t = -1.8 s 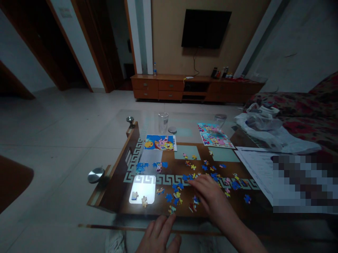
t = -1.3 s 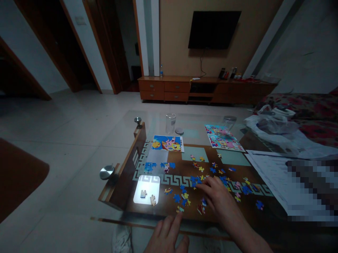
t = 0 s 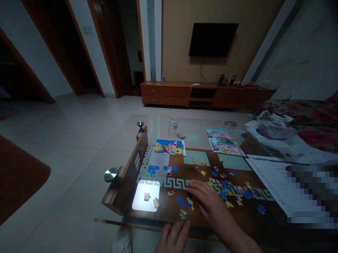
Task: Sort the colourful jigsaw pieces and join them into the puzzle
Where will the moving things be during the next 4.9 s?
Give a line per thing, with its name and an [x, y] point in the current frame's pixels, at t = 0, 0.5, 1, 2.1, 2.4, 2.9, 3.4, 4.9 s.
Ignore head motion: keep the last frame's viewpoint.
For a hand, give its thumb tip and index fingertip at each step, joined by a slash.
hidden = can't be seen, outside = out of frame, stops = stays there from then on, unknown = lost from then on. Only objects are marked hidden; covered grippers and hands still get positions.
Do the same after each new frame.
right hand: [200, 198]/[185, 191] [192, 201]/[184, 205] [197, 195]/[189, 197] stops

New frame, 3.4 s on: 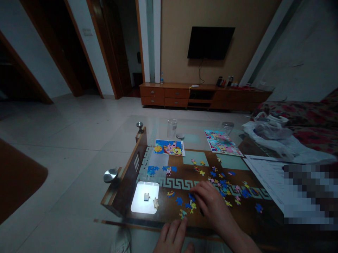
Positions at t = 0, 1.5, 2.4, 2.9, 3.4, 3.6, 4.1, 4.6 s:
left hand: [182, 240]/[191, 220] [183, 240]/[192, 220] [183, 241]/[192, 220] [183, 241]/[191, 221] [183, 241]/[191, 221] [183, 241]/[190, 222] [183, 242]/[190, 223] [187, 251]/[193, 230]
right hand: [196, 193]/[190, 195] [196, 194]/[189, 195] [196, 194]/[190, 196] [196, 194]/[190, 196] [196, 194]/[189, 196] [195, 194]/[189, 196] [196, 193]/[190, 195] [208, 184]/[203, 183]

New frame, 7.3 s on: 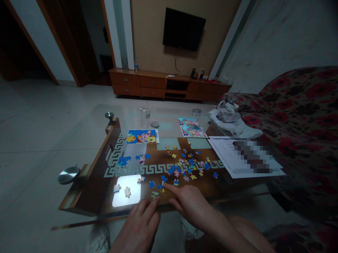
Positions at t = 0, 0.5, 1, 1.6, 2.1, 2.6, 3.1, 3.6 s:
left hand: [144, 225]/[158, 222] [150, 219]/[164, 212] [152, 214]/[166, 206] [156, 214]/[165, 210] [153, 215]/[165, 209] [149, 217]/[165, 208] [149, 220]/[164, 211] [146, 221]/[162, 209]
right hand: [173, 199]/[163, 191] [175, 204]/[165, 191] [181, 201]/[172, 187] [190, 193]/[184, 185] [194, 188]/[193, 186] [193, 173]/[187, 163] [190, 171]/[181, 162] [185, 171]/[178, 167]

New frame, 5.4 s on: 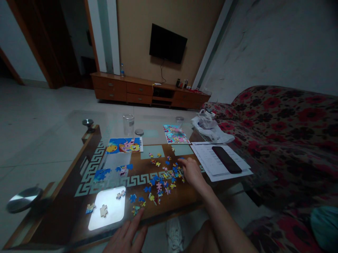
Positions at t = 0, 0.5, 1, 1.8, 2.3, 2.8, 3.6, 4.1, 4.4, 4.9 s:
right hand: [185, 165]/[179, 160] [203, 162]/[197, 158] [196, 166]/[189, 160] [193, 165]/[185, 161] [192, 165]/[185, 161] [192, 165]/[185, 162] stops

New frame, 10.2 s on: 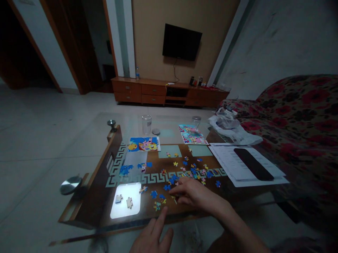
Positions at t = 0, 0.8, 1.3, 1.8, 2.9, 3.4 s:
red and yellow jigsaw piece: [164, 172] [162, 173] [162, 173] [159, 171] [148, 166] [147, 171]
left hand: [158, 236]/[168, 229] [149, 228]/[162, 221] [153, 236]/[163, 231] [153, 229]/[162, 226] [140, 190]/[147, 185] [141, 191]/[147, 186]
right hand: [179, 200]/[168, 196] [157, 186]/[154, 189] [165, 172]/[162, 170] [163, 171]/[159, 170] [151, 166]/[146, 167] [151, 174]/[151, 173]

